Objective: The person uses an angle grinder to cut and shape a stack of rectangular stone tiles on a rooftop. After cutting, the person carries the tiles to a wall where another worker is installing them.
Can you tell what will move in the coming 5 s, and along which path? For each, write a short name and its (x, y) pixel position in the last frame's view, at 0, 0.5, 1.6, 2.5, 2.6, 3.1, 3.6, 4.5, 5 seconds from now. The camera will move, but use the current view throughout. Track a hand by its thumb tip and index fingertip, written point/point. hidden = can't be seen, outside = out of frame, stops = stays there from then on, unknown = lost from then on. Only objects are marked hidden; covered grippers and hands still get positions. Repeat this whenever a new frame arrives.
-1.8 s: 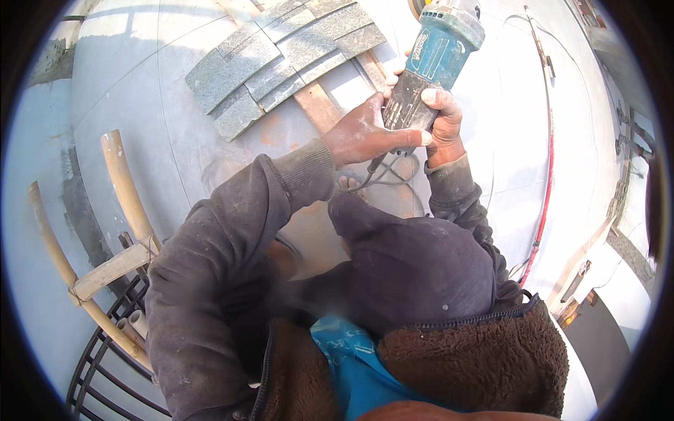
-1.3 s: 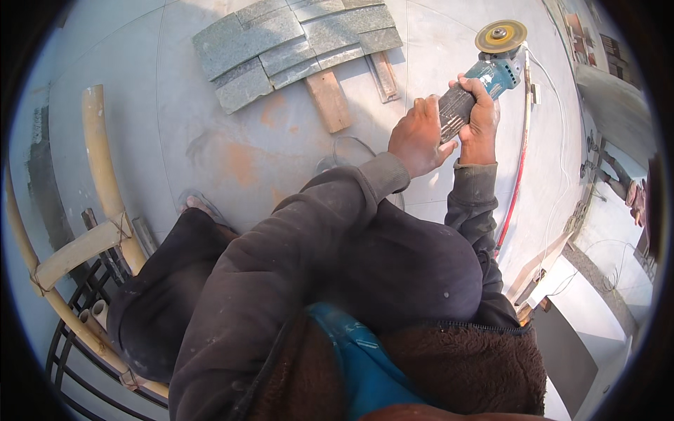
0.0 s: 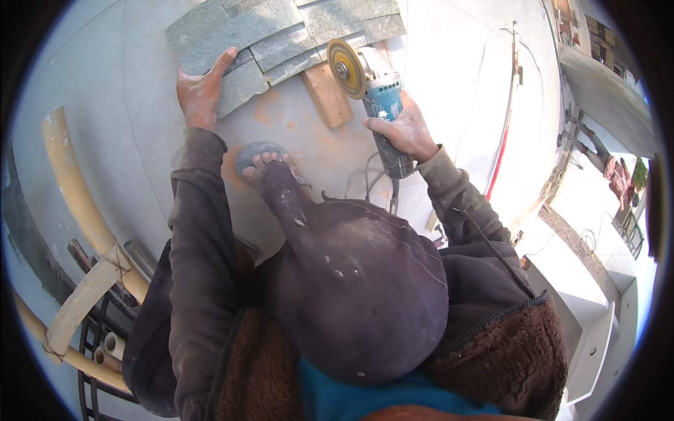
teal angle grinder with yellow disc: (383, 105) (380, 99) (378, 88) (375, 84) (378, 82) (376, 77) stops
left hand: (233, 53)/(197, 59) (235, 53)/(196, 59) (234, 52)/(208, 55) (231, 54)/(203, 61) (245, 36)/(204, 53) (251, 34)/(196, 56) (250, 43)/(205, 61) (252, 41)/(194, 61) (239, 46)/(199, 56)
right hand: (369, 122)/(377, 97) (367, 114)/(378, 89) (365, 103)/(371, 76) (363, 101)/(366, 78) (364, 99)/(371, 79) (364, 94)/(367, 73) (365, 97)/(371, 79) (363, 98)/(366, 78) (364, 95)/(369, 70)

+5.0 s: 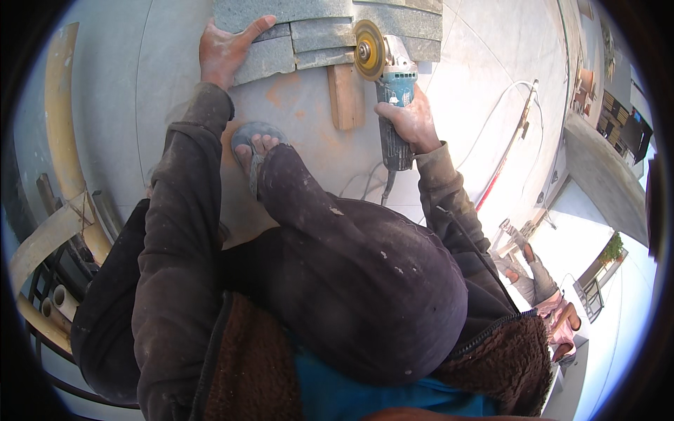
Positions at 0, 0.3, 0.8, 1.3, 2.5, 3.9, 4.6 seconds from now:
teal angle grinder with yellow disc: (396, 93) (399, 91) (400, 92) (399, 97) (433, 105) (422, 93) (418, 99)
left hand: (275, 22)/(230, 21) (275, 25)/(234, 21) (281, 23)/(241, 22) (266, 25)/(231, 27) (227, 24)/(200, 32) (357, 159)/(344, 122) (381, 158)/(362, 130)
right hand: (379, 107)/(389, 84) (382, 104)/(391, 82) (384, 106)/(392, 84) (384, 109)/(389, 84) (421, 107)/(414, 99) (415, 91)/(399, 83) (412, 100)/(395, 85)

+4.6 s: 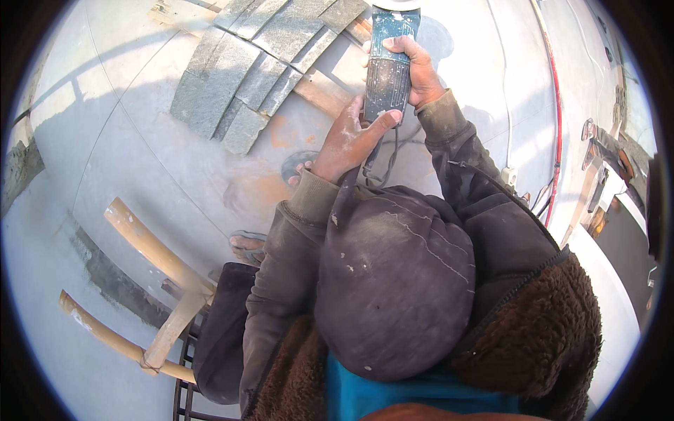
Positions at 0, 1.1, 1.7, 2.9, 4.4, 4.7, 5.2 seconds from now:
teal angle grinder with yellow disc: (393, 37) (431, 38) stops
left hand: (398, 116)/(375, 99) (281, 122)/(251, 83) (272, 124)/(235, 94) (262, 140)/(218, 113) stops
right hand: (387, 43)/(368, 41) (419, 47)/(432, 34) (421, 50)/(433, 33) (415, 52)/(440, 35) (412, 56)/(445, 39) stops

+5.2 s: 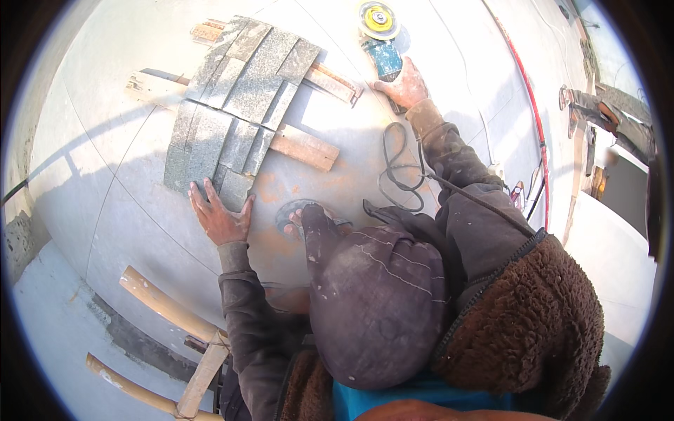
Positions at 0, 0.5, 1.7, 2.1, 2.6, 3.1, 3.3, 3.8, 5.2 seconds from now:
grey stacked stone tile panel: (233, 107) (233, 107) (233, 107) (231, 112) (237, 118) (214, 114) (190, 122) (164, 114) (244, 121)
left hand: (250, 197)/(206, 178) (250, 196)/(206, 178) (253, 193)/(222, 180) (252, 192)/(226, 179) (252, 201)/(222, 184) (217, 209)/(194, 179) (188, 213)/(171, 180) (134, 201)/(125, 190) (168, 176)/(181, 169)
right hand: (373, 85)/(402, 57) (374, 85)/(402, 57) (323, 105)/(311, 76) (290, 85)/(250, 85) (280, 83)/(249, 84) (256, 77)/(223, 72) (223, 58)/(190, 50) (146, 59)/(135, 47) (163, 63)/(157, 48)

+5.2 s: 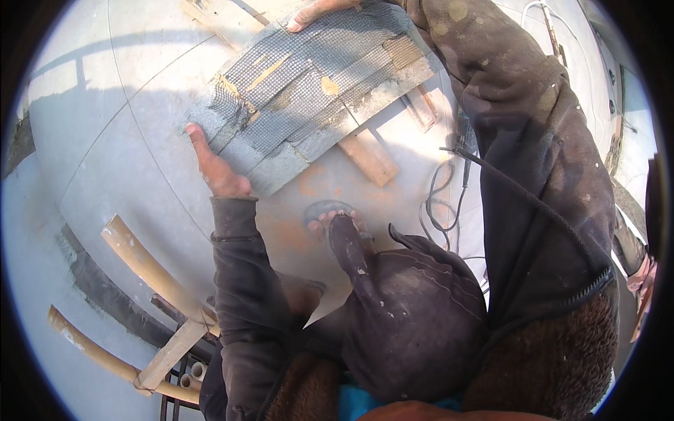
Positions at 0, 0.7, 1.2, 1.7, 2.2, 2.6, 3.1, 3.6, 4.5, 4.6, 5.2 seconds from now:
teal angle grinder with yellow disc: (462, 121) (462, 121) (462, 121) (462, 121) (462, 121) (472, 107) (484, 119) (497, 151) (438, 42) (434, 38) (434, 38)
grey stacked stone tile panel: (311, 95) (294, 101) (289, 99) (290, 98) (295, 94) (298, 86) (307, 86) (300, 85) stops
right hand: outside (256, 5)/outside (259, 11)/outside (266, 11)/outside outside (450, 132)/(481, 124) (461, 127)/(472, 117) (475, 149)/(479, 129) (419, 47)/(416, 48) (418, 43)/(414, 44) (418, 44)/(415, 42)

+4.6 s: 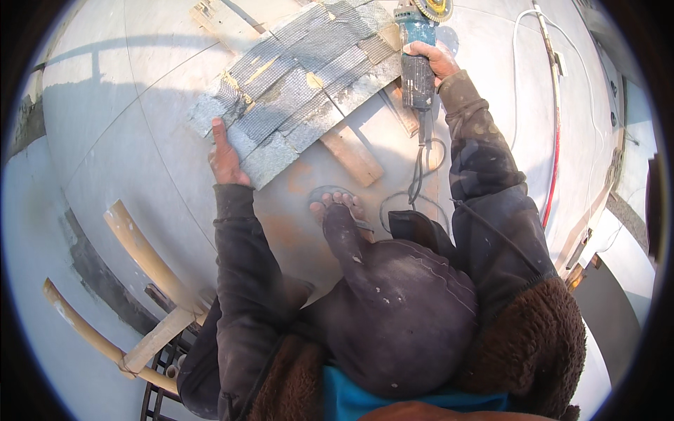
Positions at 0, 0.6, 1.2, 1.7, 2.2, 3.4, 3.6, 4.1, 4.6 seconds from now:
teal angle grinder with yellow disc: (418, 39) (419, 40) (421, 36) (455, 51) (489, 104) (465, 94) (437, 80) (350, 44) (342, 39)
left hand: (214, 118)/(233, 125) (214, 123)/(228, 129) (222, 123)/(219, 132) (210, 127)/(206, 139) (450, 181)/(441, 123) (235, 122)/(229, 124) (235, 119)/(228, 119) stops
right hand: (407, 47)/(404, 48) (408, 48)/(405, 47) (410, 44)/(408, 44) (441, 57)/(436, 44) (479, 108)/(473, 85) (450, 103)/(447, 93) (421, 94)/(421, 78) (341, 67)/(344, 55) (334, 64)/(339, 51)

